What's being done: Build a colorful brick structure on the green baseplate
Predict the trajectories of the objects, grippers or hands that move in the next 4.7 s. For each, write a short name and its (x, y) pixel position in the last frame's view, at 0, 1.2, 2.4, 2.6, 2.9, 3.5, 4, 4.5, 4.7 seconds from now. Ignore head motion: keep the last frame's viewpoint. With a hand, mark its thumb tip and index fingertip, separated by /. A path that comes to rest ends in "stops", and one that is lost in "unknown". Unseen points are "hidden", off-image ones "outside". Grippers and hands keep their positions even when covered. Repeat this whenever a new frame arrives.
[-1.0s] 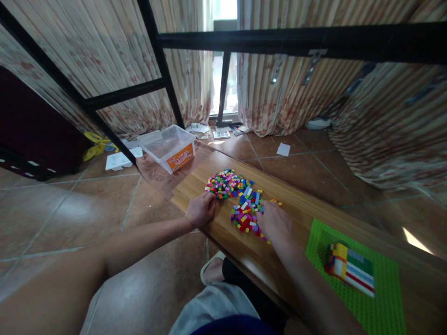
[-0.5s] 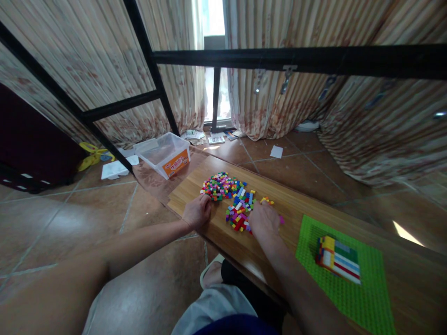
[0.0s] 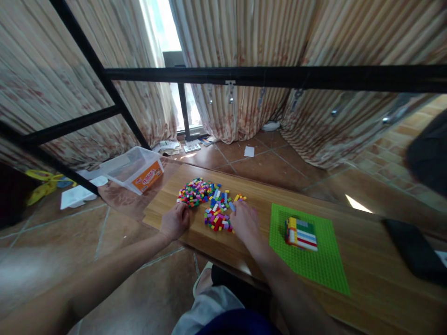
long light blue brick: (233, 207) (317, 224) (297, 218) (297, 219) (297, 218) (298, 219) (297, 220) (303, 223) (303, 223)
right hand: (236, 213)/(231, 208) (319, 228)/(309, 232) (303, 218)/(296, 219) (303, 219)/(296, 221) (303, 219)/(296, 221) (302, 220)/(296, 223) (301, 222)/(295, 224) (304, 207)/(300, 205) (276, 208)/(271, 207)

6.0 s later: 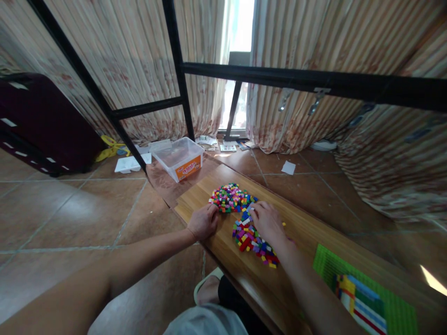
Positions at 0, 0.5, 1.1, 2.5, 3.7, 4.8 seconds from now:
long light blue brick: hidden hidden hidden hidden (259, 220) (362, 284)
right hand: (251, 210)/(249, 211) (253, 213)/(249, 210) (260, 222)/(257, 218) (267, 223)/(262, 222) (262, 223)/(258, 227) (370, 293)/(358, 289)

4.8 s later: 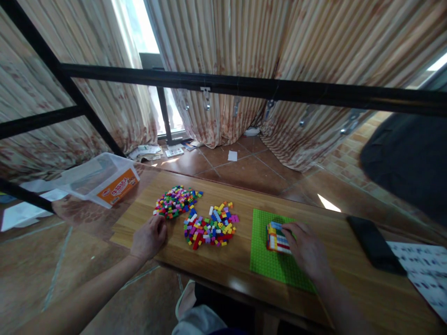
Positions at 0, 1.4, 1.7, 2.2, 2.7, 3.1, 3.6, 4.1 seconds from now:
right hand: (283, 230)/(280, 230) (278, 223)/(275, 225) (277, 224)/(275, 225) (298, 219)/(287, 222) (287, 227)/(282, 227) (285, 224)/(284, 222) (220, 219)/(217, 220) (220, 219)/(215, 218)

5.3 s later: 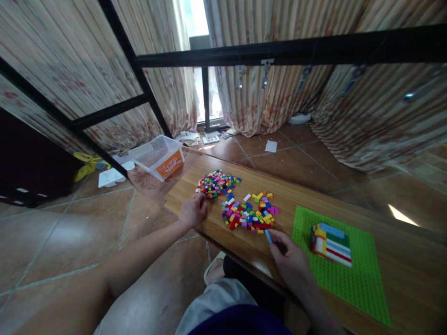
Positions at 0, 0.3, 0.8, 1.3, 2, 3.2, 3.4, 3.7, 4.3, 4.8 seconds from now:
long light blue brick: (269, 237) (260, 240) stops
long red brick: (263, 226) (263, 226) (262, 227) (320, 248) (332, 233) (327, 229) (326, 228) (325, 228) (324, 228) (332, 234)
right hand: (272, 243)/(267, 233) (268, 237)/(262, 231) (270, 229)/(267, 230) (330, 256)/(324, 245) (343, 238)/(335, 236) (332, 226)/(330, 221) (332, 227)/(328, 222) (327, 226)/(326, 223) (326, 225)/(325, 226) (341, 226)/(331, 225)

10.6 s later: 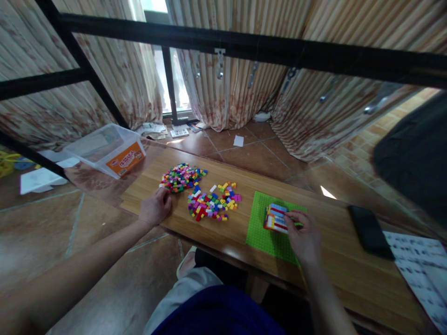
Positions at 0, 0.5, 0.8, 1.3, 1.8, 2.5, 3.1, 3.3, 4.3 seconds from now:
right hand: (287, 216)/(285, 217) (284, 214)/(286, 211) (280, 211)/(282, 207) (278, 209)/(280, 206) (277, 206)/(277, 206) (271, 205)/(273, 206) (285, 207)/(281, 207) (283, 208)/(280, 207) (235, 227)/(231, 224)

